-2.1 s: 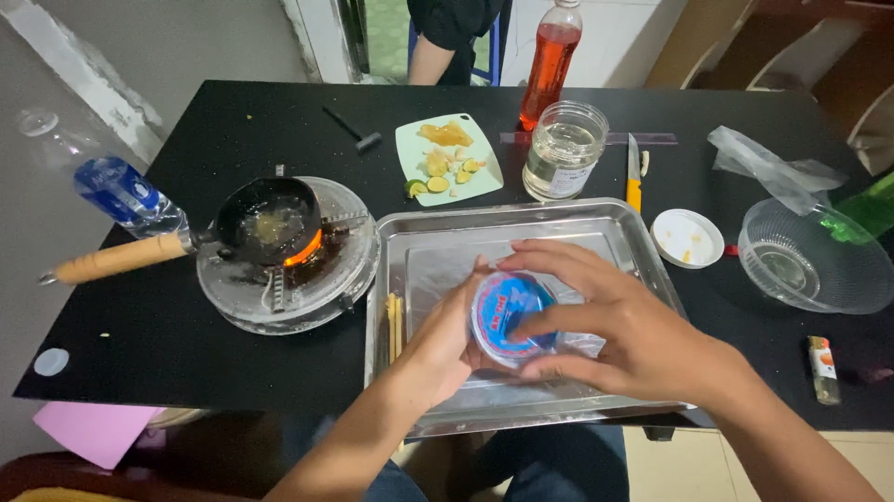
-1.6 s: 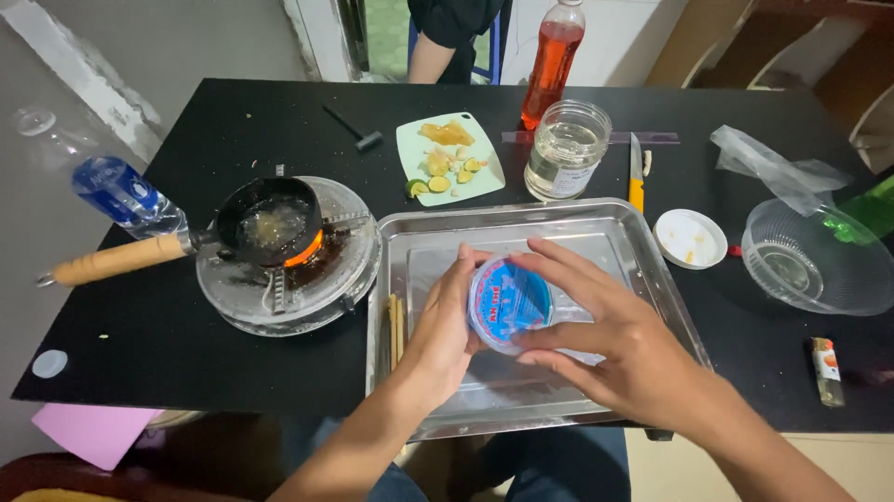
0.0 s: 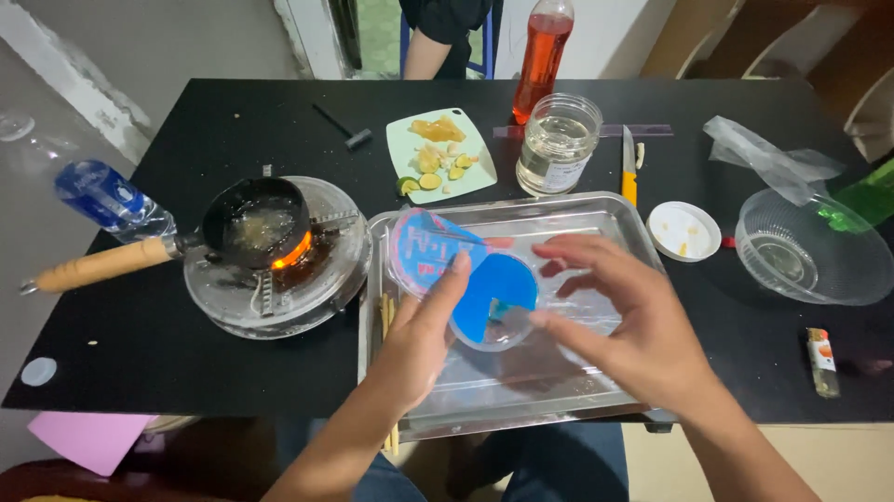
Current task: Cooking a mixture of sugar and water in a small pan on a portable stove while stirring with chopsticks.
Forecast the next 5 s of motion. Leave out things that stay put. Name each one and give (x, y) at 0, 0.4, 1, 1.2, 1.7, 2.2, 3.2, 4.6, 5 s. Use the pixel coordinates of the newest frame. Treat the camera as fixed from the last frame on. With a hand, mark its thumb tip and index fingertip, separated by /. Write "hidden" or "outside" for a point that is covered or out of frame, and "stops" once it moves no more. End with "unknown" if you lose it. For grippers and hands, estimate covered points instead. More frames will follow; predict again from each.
plastic cup of blue gel fuel with peel lid: (493, 301) (505, 284) (503, 275) (512, 271) (512, 264) (510, 256) (511, 244) (517, 231) (528, 232)
left hand: (458, 265)/(474, 250) (502, 253)/(523, 252) (525, 225)/(501, 252) (532, 226)/(507, 239) (542, 223)/(512, 230) (532, 203)/(507, 230) (526, 223)/(506, 191) (538, 199)/(521, 196) (545, 199)/(531, 197)
right hand: (530, 316)/(528, 252) (505, 305)/(523, 232) (506, 289)/(518, 228) (504, 283)/(524, 218) (504, 285)/(526, 212) (525, 277)/(561, 209) (522, 268)/(542, 225) (529, 252)/(542, 201) (532, 249)/(546, 213)

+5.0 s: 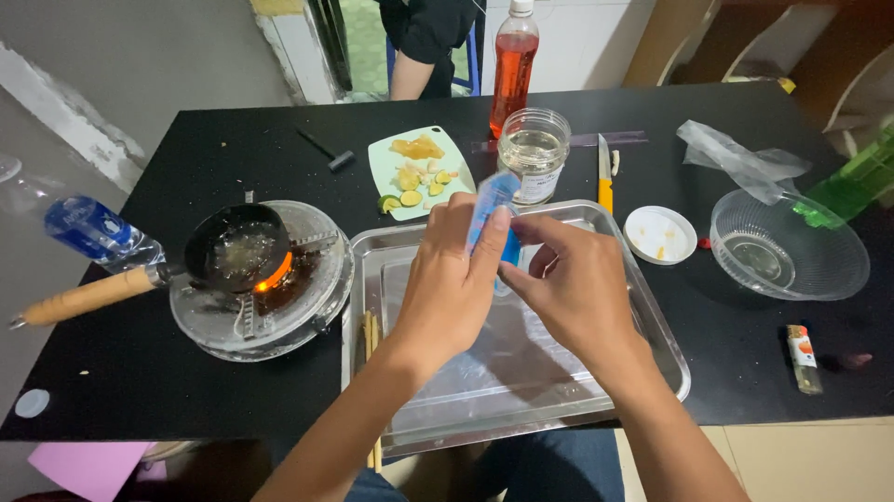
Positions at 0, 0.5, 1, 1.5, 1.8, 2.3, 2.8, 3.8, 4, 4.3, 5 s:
plastic cup of blue gel fuel with peel lid: (504, 243) (501, 246) (548, 235) (667, 178) stops
blue gel fuel chunk: hidden (508, 256) (639, 234) (827, 233) (775, 217) (434, 236) (363, 246) (255, 239) (190, 265) hidden hidden
small black pan with wooden handle: (236, 248) (236, 248) (236, 248) (236, 248) (236, 248) (236, 248) (239, 249) (121, 213) (127, 207) (193, 247) (228, 246)
pair of wooden chopsticks: (372, 346) (372, 346) (372, 346) (372, 346) (372, 346) (372, 346) (372, 346) (372, 346) (372, 346) (372, 346) (362, 389)
left hand: (497, 213)/(491, 210) (497, 219)/(491, 219) (564, 193)/(563, 192) (671, 135)/(662, 149) (667, 168)/(649, 152) (51, 349)/outside (87, 320)/(79, 311) outside outside (3, 335)/outside (83, 323)/(63, 314)
right hand: (498, 260)/(510, 225) (486, 275)/(497, 239) (629, 252)/(629, 229) (819, 249)/(821, 211) (769, 235)/(772, 199) (445, 256)/(433, 214) (376, 260)/(370, 219) (262, 250)/(263, 217) (219, 247)/(231, 212) (442, 286)/(442, 271) (343, 401)/(331, 412)

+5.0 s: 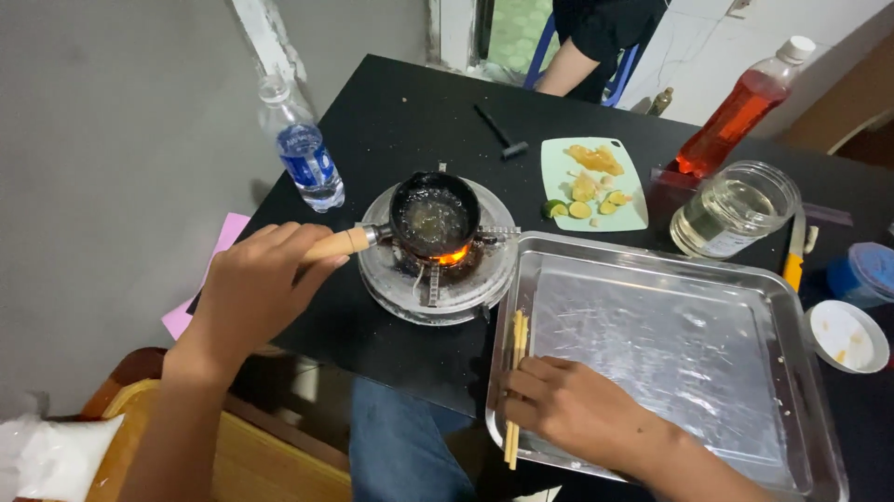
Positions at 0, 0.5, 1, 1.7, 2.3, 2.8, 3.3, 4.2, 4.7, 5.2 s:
pair of wooden chopsticks: (515, 388) (629, 297) (513, 185) (493, 194) (493, 201) (505, 186) (517, 179) (499, 185) (495, 191) (529, 175)
left hand: (338, 259)/(324, 246) (338, 261)/(331, 239) (301, 244)/(299, 238) (296, 192)/(294, 188) (292, 195)/(301, 201) (294, 187)/(292, 206) stops
right hand: (523, 402)/(513, 409) (622, 283)/(593, 292) (493, 157)/(482, 173) (467, 180)/(456, 173) (471, 181)/(459, 176) (481, 162)/(468, 155) (490, 157)/(483, 155) (473, 165)/(464, 168) (476, 169)/(470, 169) (498, 148)/(491, 155)

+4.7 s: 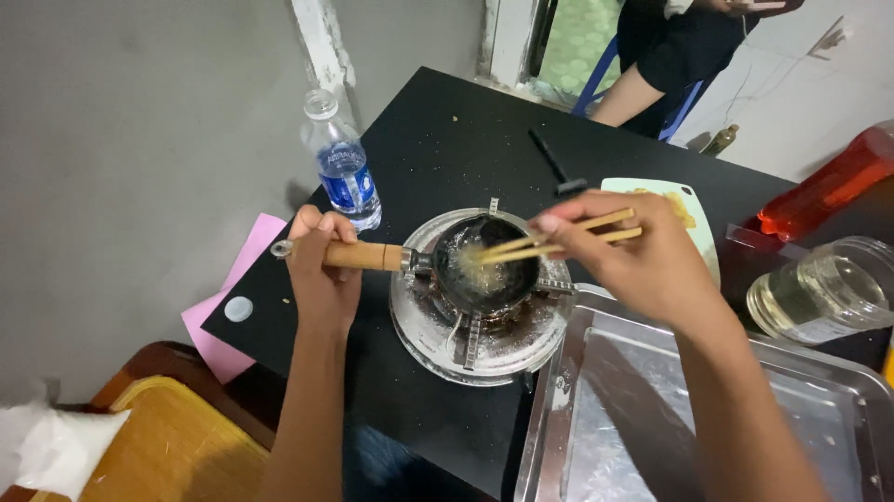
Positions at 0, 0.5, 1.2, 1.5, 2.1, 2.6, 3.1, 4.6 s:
pair of wooden chopsticks: (557, 240) (600, 229) (554, 238) (560, 246) (583, 231) (593, 222) (610, 221) (587, 239)
right hand: (550, 225)/(540, 222) (584, 206)/(571, 210) (548, 223)/(536, 225) (557, 223)/(544, 228) (570, 204)/(556, 212) (589, 192)/(574, 208) (601, 196)/(587, 211) (566, 216)/(554, 228)

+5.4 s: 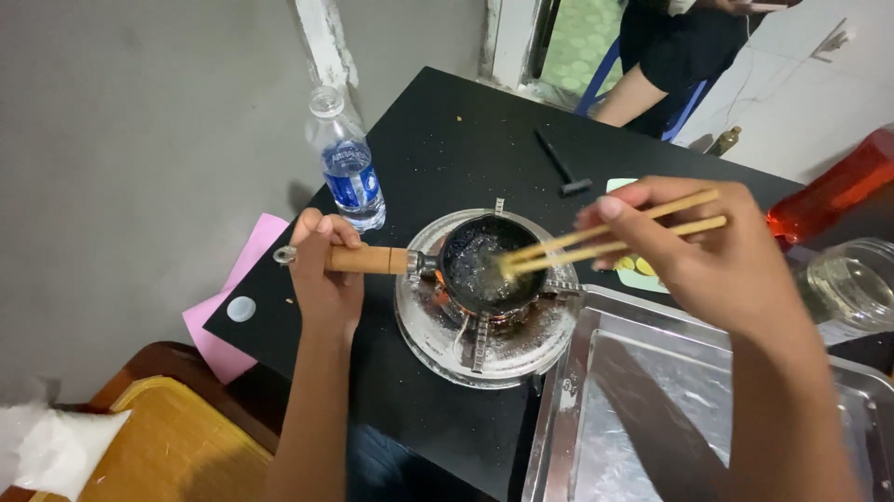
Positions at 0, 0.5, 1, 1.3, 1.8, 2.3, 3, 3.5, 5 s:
pair of wooden chopsticks: (612, 236) (563, 250) (584, 243) (575, 240) (603, 229) (564, 245) (561, 253) (582, 251) (574, 253)
right hand: (594, 207)/(580, 221) (563, 226)/(548, 239) (563, 223)/(551, 233) (557, 229)/(542, 240) (591, 209)/(571, 213) (559, 230)/(543, 240) (560, 228)/(544, 237) (577, 227)/(557, 237) (567, 233)/(547, 241)

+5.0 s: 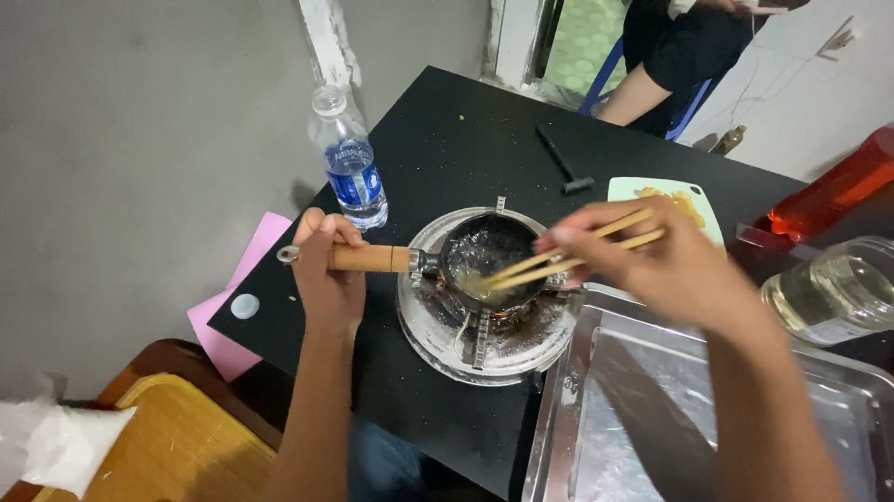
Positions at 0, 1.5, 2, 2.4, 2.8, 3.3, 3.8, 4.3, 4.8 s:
pair of wooden chopsticks: (573, 254) (571, 236) (597, 242) (567, 252) (574, 241) stops
right hand: (565, 234)/(546, 242) (559, 227)/(540, 235) (582, 214)/(566, 228) (555, 233)/(545, 231) (562, 235)/(547, 230) (563, 236)/(547, 232) (565, 227)/(545, 220) (563, 231)/(546, 232) (562, 232)/(545, 236)

